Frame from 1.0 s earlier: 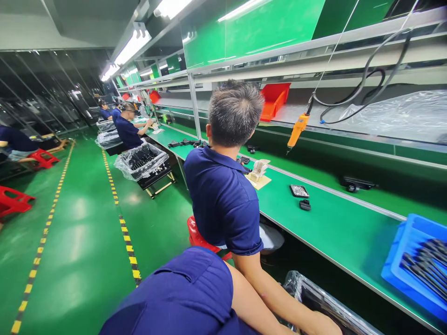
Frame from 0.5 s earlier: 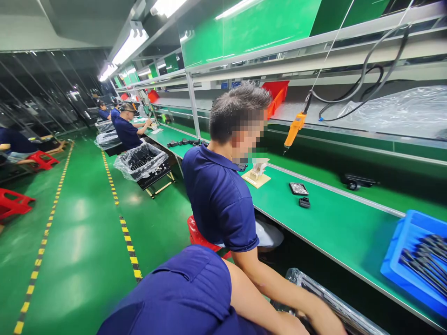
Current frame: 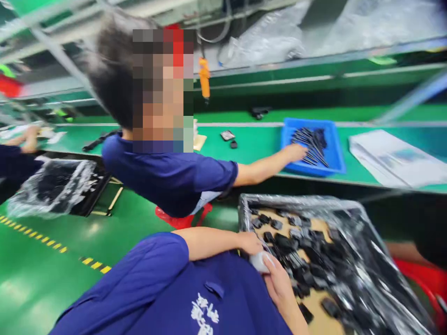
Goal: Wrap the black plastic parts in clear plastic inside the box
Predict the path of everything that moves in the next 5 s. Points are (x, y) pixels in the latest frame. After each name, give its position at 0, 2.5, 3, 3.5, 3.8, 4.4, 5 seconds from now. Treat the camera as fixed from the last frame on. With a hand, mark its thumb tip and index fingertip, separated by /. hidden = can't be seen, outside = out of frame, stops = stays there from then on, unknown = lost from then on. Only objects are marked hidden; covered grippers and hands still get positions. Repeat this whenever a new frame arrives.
bunch of clear plastic bags: hidden hidden hidden hidden hidden (283, 303) (279, 289)
black plastic part: hidden outside (260, 327) (264, 320) (295, 306) (284, 309) hidden
left hand: (274, 262)/(267, 261) (226, 173)/(225, 174) (232, 183)/(229, 183) (241, 199)/(239, 196) (297, 293)/(289, 280) (301, 312)/(295, 305) (296, 303)/(284, 296)
right hand: (265, 259)/(262, 255) (260, 326)/(260, 330) (257, 324)/(260, 329) (267, 315)/(264, 318) (311, 312)/(300, 308) (302, 313)/(301, 314) outside

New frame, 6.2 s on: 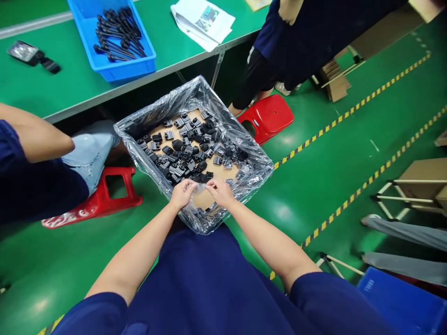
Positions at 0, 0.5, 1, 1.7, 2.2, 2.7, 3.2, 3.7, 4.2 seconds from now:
bunch of clear plastic bags: (196, 191) (195, 199) (205, 192) (202, 196) (206, 187) (204, 181) (199, 197) (208, 189) (199, 189)
black plastic part: hidden (225, 166) (212, 176) hidden hidden hidden hidden hidden hidden
black plastic part: hidden hidden hidden (219, 150) (212, 171) (210, 174) hidden hidden hidden
black plastic part: hidden hidden hidden hidden hidden hidden (211, 151) (213, 174) hidden
left hand: (195, 184)/(195, 186) (203, 190)/(197, 189) (206, 176)/(203, 180) (203, 184)/(199, 186) (206, 170)/(203, 172) (209, 179)/(197, 171) (200, 186)/(192, 184) (209, 171)/(207, 172) (201, 178)/(199, 182)
right hand: (206, 184)/(206, 185) (223, 165)/(223, 166) (217, 166)/(216, 168) (219, 154)/(219, 153) (216, 164)/(215, 167) (209, 168)/(211, 174) (213, 154)/(211, 154) (217, 166)/(217, 169) (215, 163)/(214, 160)

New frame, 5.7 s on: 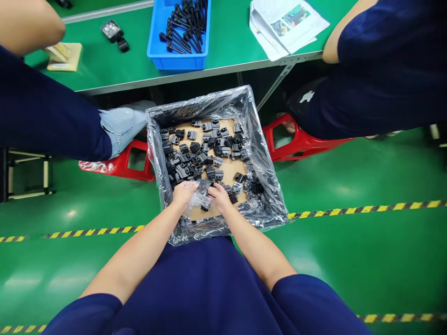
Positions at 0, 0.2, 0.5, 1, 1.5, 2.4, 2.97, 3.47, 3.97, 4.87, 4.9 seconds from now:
bunch of clear plastic bags: (198, 199) (198, 201) (191, 203) (186, 203) (185, 212) (191, 203) (193, 202) (204, 201) (202, 201) (188, 210) (188, 209)
black plastic part: hidden hidden hidden hidden hidden hidden (240, 164) (210, 184) hidden hidden hidden
left hand: (199, 184)/(196, 183) (199, 186)/(196, 186) (194, 187)/(188, 182) (182, 188)/(179, 186) (186, 198)/(182, 195) (193, 197)/(192, 197) (188, 199)/(186, 198) (205, 185)/(203, 180) (203, 190)/(196, 176) (186, 199)/(185, 195) (186, 200)/(186, 195)
right hand: (211, 186)/(215, 183) (206, 185)/(207, 183) (210, 180)/(208, 182) (228, 189)/(229, 192) (200, 190)/(204, 182) (224, 176)/(225, 169) (240, 162)/(239, 162) (215, 177)/(214, 175) (214, 177)/(213, 180) (244, 168)/(249, 160) (244, 168)/(249, 159)

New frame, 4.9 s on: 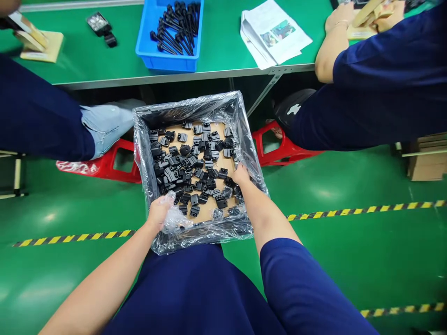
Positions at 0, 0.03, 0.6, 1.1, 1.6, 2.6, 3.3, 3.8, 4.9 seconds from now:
bunch of clear plastic bags: (174, 216) (174, 216) (175, 214) (189, 205) (186, 203) (185, 215) (179, 216) (182, 229) (177, 213)
black plastic part: hidden hidden hidden hidden hidden hidden (226, 191) (200, 196) hidden
left hand: (172, 205)/(172, 200) (172, 205)/(172, 200) (175, 201)/(172, 203) (198, 192)/(193, 186) (187, 189)/(185, 193) (192, 202)/(193, 201) (177, 209)/(179, 204) (196, 211)/(192, 202) (181, 206)/(179, 207)
right hand: (233, 173)/(238, 164) (233, 173)/(239, 163) (235, 168)/(238, 164) (225, 175)/(226, 179) (225, 183)/(227, 176) (197, 200)/(197, 201) (226, 195)/(225, 193) (199, 207)/(201, 207) (221, 193)/(221, 193)

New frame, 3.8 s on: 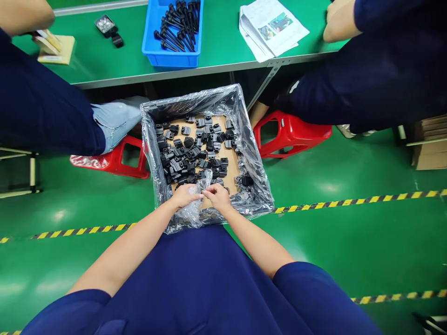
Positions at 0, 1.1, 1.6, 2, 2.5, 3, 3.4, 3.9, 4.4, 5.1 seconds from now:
bunch of clear plastic bags: (190, 210) (184, 197) (187, 199) (193, 194) (185, 196) (193, 205) (189, 208) (190, 201) (182, 204) (187, 205)
black plastic part: hidden (222, 181) (202, 183) (200, 187) hidden hidden hidden hidden hidden hidden
black plastic part: hidden hidden hidden hidden (235, 190) (209, 186) (203, 191) hidden hidden hidden
left hand: (202, 194)/(197, 188) (188, 191)/(186, 192) (198, 190)/(190, 181) (192, 188)/(193, 189) (182, 193)/(185, 190) unknown
right hand: (204, 191)/(206, 192) (224, 179)/(224, 180) (207, 180)/(209, 183) (203, 184)/(203, 189) (235, 186)/(237, 188) (217, 185)/(218, 187) (206, 183)/(206, 185) (207, 185)/(207, 184) unknown

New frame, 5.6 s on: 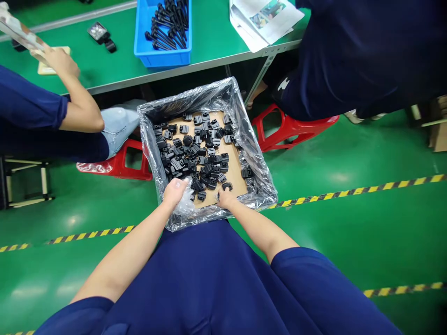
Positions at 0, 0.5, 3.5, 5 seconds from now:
black plastic part: hidden hidden (223, 181) (198, 183)

